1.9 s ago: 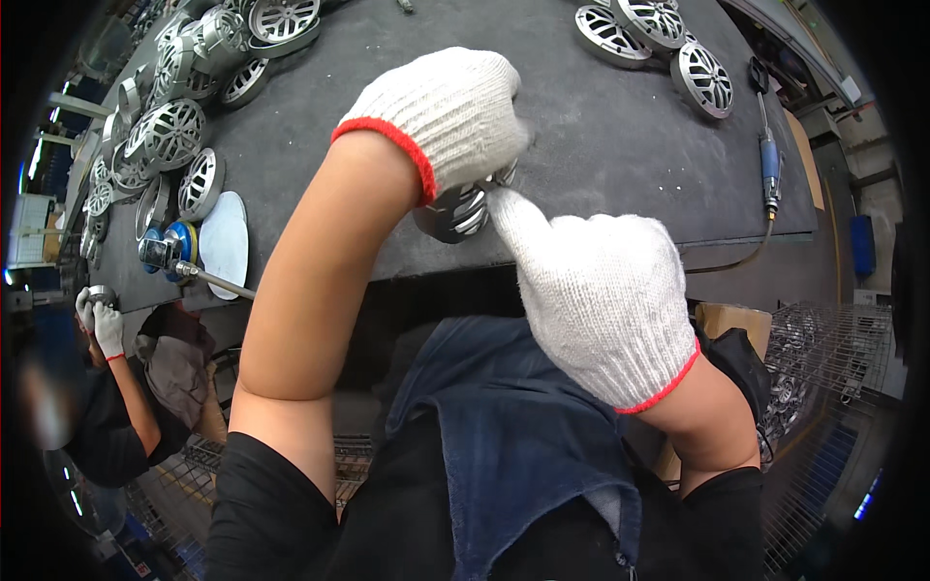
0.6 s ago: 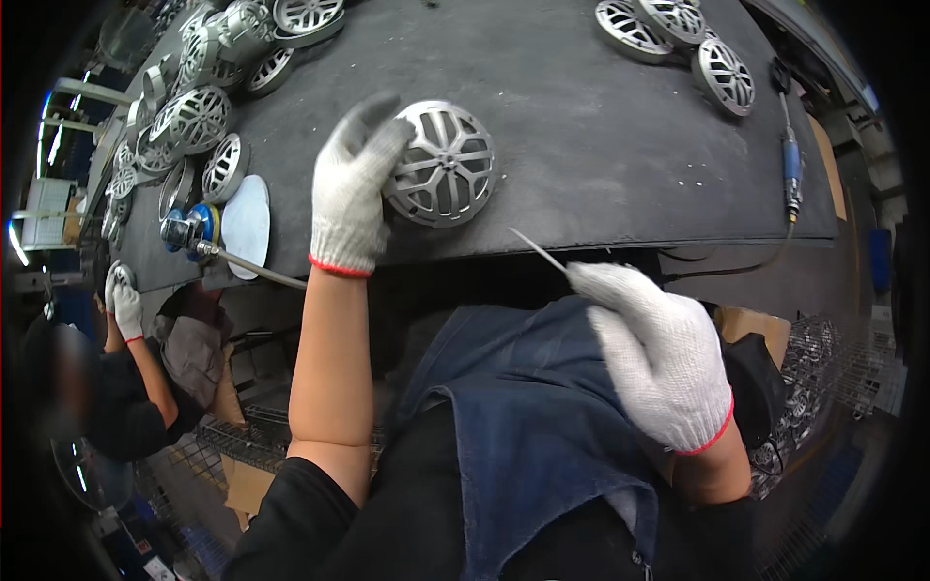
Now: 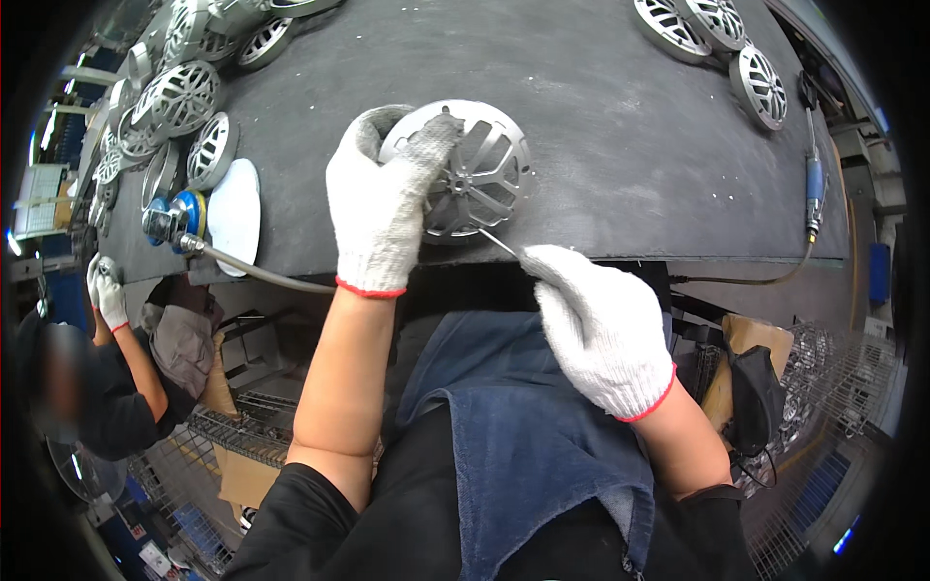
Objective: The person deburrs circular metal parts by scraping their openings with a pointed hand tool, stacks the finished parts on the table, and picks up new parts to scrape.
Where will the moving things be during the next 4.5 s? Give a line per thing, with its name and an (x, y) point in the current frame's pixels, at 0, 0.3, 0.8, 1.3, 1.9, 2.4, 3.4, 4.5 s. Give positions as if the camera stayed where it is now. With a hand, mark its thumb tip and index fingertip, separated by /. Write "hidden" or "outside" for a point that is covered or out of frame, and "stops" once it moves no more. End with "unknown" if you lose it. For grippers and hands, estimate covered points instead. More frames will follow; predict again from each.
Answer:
round slotted metal cover: (458, 174) (454, 180) (449, 192) (434, 191) (474, 151) (521, 113) (536, 97) (508, 96)
thin pointed scraping tool: (511, 253) (522, 247) (501, 260) (489, 250) (577, 269) (581, 177) (589, 97) (546, 139)
left hand: (441, 114)/(422, 119) (436, 125)/(415, 134) (413, 162)/(400, 154) (393, 160)/(381, 162) (455, 83)/(426, 99) (503, 61)/(501, 66) (544, 59)/(530, 57) (499, 52)/(508, 59)
right hand: (546, 291)/(528, 256) (547, 287)/(539, 249) (536, 309)/(520, 274) (517, 305)/(508, 269) (614, 328)/(594, 284) (602, 227)/(602, 184) (617, 120)/(603, 101) (594, 182)/(587, 164)

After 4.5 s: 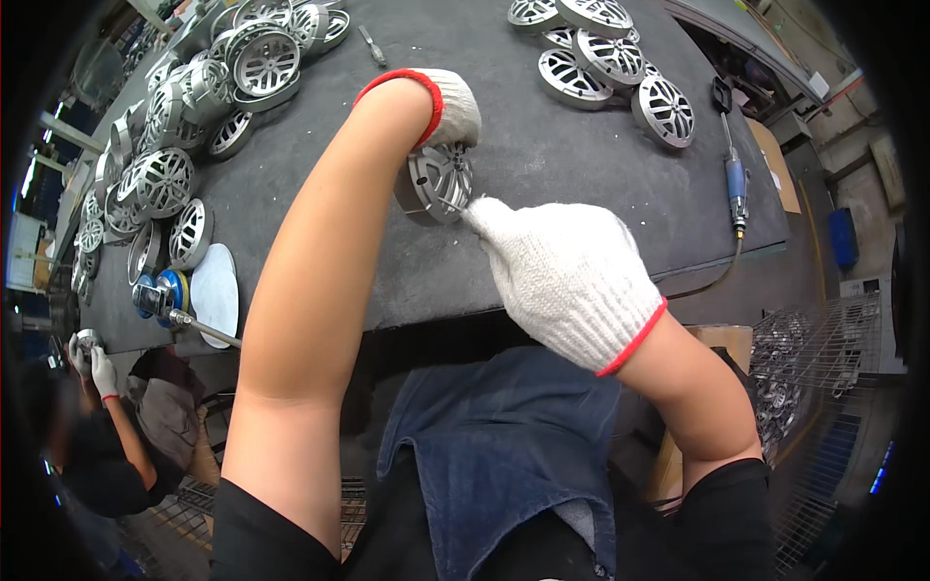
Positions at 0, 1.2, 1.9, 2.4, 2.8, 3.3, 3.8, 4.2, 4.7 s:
round slotted metal cover: (437, 174) (386, 231) (376, 247) (391, 255) (384, 262) (384, 262) (398, 278) (384, 267) (406, 281)
thin pointed scraping tool: (459, 212) (433, 287) (451, 291) (436, 275) (430, 293) (426, 295) (430, 300) (479, 306) (445, 314)
left hand: (426, 136)/(435, 140) (363, 183)/(369, 174) (340, 209)/(330, 189) (395, 229)/(369, 200) (389, 229)/(370, 199) (387, 224)/(368, 199) (397, 230)/(385, 207) (373, 212)/(376, 205) (398, 244)/(383, 214)
right hand: (501, 241)/(496, 227) (464, 320)/(451, 288) (478, 323)/(467, 295) (456, 299)/(453, 280) (463, 328)/(451, 304) (453, 330)/(445, 306) (460, 327)/(442, 303) (520, 343)/(500, 316) (477, 341)/(464, 316)

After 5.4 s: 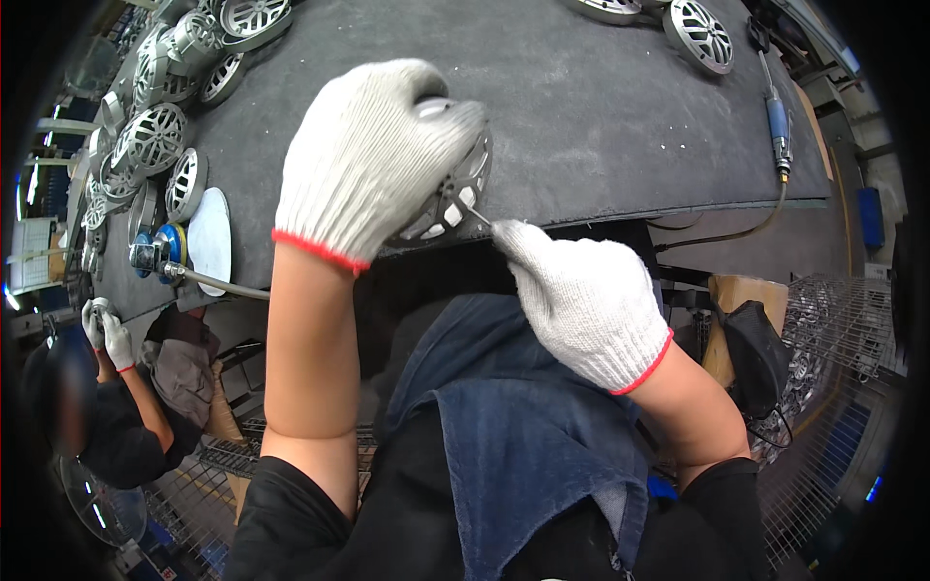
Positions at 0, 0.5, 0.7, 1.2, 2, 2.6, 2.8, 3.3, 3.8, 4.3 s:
round slotted metal cover: (443, 183) (471, 177) (463, 167) (482, 108) (488, 92) (478, 95) (486, 102) (490, 136) (422, 190) (392, 196)
thin pointed scraping tool: (485, 221) (499, 201) (500, 207) (510, 146) (524, 105) (520, 133) (516, 129) (519, 174) (479, 228) (500, 251)
left hand: (470, 111)/(428, 93) (527, 104)/(484, 99) (512, 98)/(475, 93) (529, 86)/(498, 80) (545, 73)/(517, 62) (524, 91)/(503, 78) (519, 93)/(499, 79) (524, 90)/(502, 75) (425, 123)/(394, 114) (367, 129)/(366, 134)
right hand: (518, 266)/(509, 237) (540, 243)/(529, 220) (541, 241)/(532, 218) (560, 198)/(543, 169) (578, 156)/(548, 121) (591, 188)/(546, 149) (573, 181)/(547, 143) (564, 230)/(540, 179) (503, 273)/(495, 237) (545, 296)/(521, 259)

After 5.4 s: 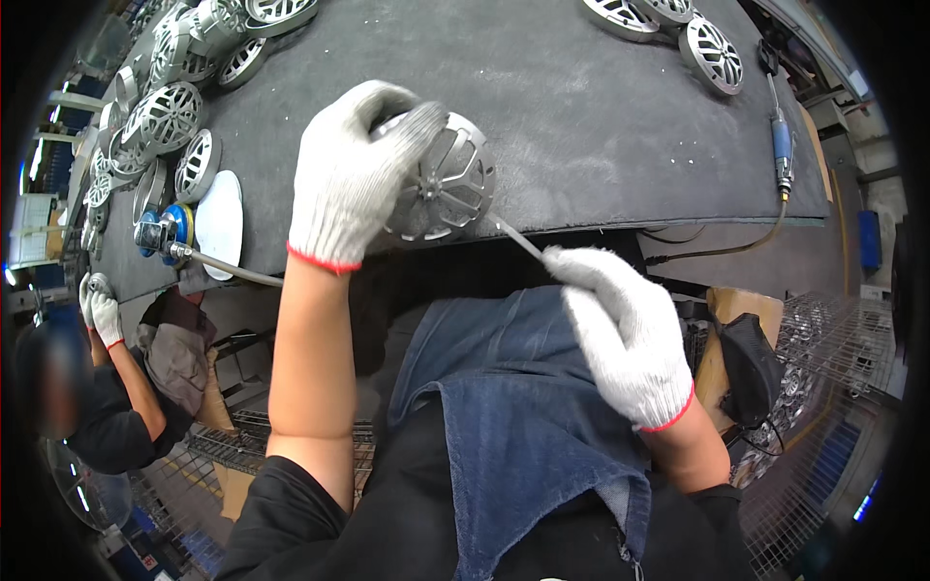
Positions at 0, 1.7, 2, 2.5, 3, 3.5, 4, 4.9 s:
round slotted metal cover: (432, 180) (501, 144) (524, 147) (525, 147) (538, 122) (507, 159) (517, 153) (531, 127)
thin pointed scraping tool: (532, 250) (552, 147) (567, 179) (572, 195) (584, 114) (543, 162) (577, 141) (587, 149)
left hand: (429, 110)/(413, 104) (534, 106)/(490, 84) (564, 144)/(508, 119) (549, 133)/(508, 107) (525, 77)/(507, 90) (578, 137)/(558, 115) (506, 121)/(536, 110) (553, 79)/(549, 73)
right hand: (565, 295)/(548, 263) (586, 199)/(574, 166) (590, 225)/(586, 193) (596, 248)/(589, 215) (609, 160)/(598, 128) (577, 213)/(558, 172) (623, 200)/(603, 160) (635, 205)/(611, 162)

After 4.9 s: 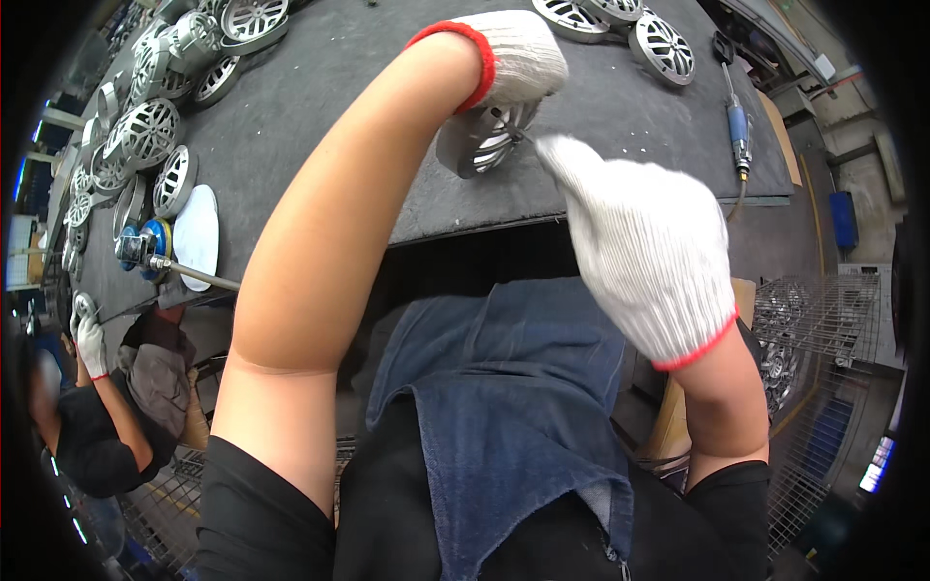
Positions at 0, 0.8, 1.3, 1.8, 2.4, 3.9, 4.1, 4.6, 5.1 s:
round slotted metal cover: (482, 131) (463, 170) (405, 177) (402, 180) (434, 172) (373, 210) stops
thin pointed scraping tool: (527, 139) (474, 209) (478, 269) (481, 229) (482, 197) (437, 240) (423, 232) (422, 229) (408, 230)
left hand: (501, 83)/(498, 78) (482, 84)/(475, 79) (375, 125)/(368, 124) (367, 135)/(356, 113) (410, 95)/(403, 81) (349, 164)/(335, 151) (348, 168)/(330, 153) (354, 161)/(340, 153) (356, 159)/(346, 155)
right hand: (577, 186)/(551, 149) (531, 271)/(501, 219) (527, 322)/(505, 275) (525, 286)/(503, 241) (515, 245)/(497, 200) (477, 281)/(457, 246) (463, 268)/(447, 242) (459, 272)/(445, 242) (448, 266)/(444, 242)

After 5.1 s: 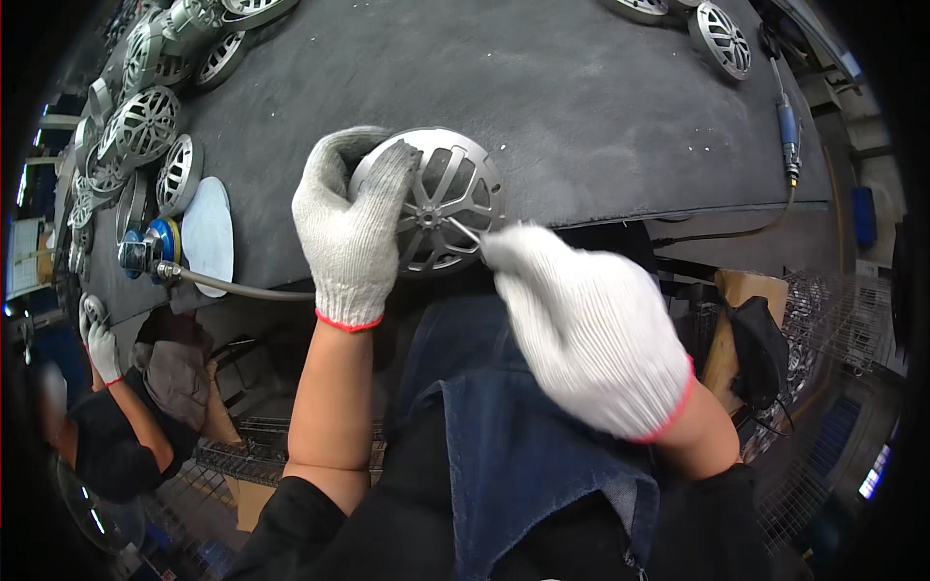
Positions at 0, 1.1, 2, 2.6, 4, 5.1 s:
round slotted metal cover: (430, 205) (485, 147) (515, 190) (500, 123) (500, 84) (438, 177)
thin pointed scraping tool: (474, 237) (552, 164) (521, 212) (552, 180) (565, 115) (571, 242)
left hand: (404, 145)/(388, 138) (512, 69)/(471, 74) (526, 80)/(487, 71) (505, 69)/(490, 60) (524, 47)/(503, 52) (417, 106)/(422, 107)
right hand: (521, 281)/(517, 253) (610, 211)/(586, 180) (573, 252)/(553, 226) (614, 229)/(592, 202) (623, 158)/(585, 122) (608, 284)/(594, 250)

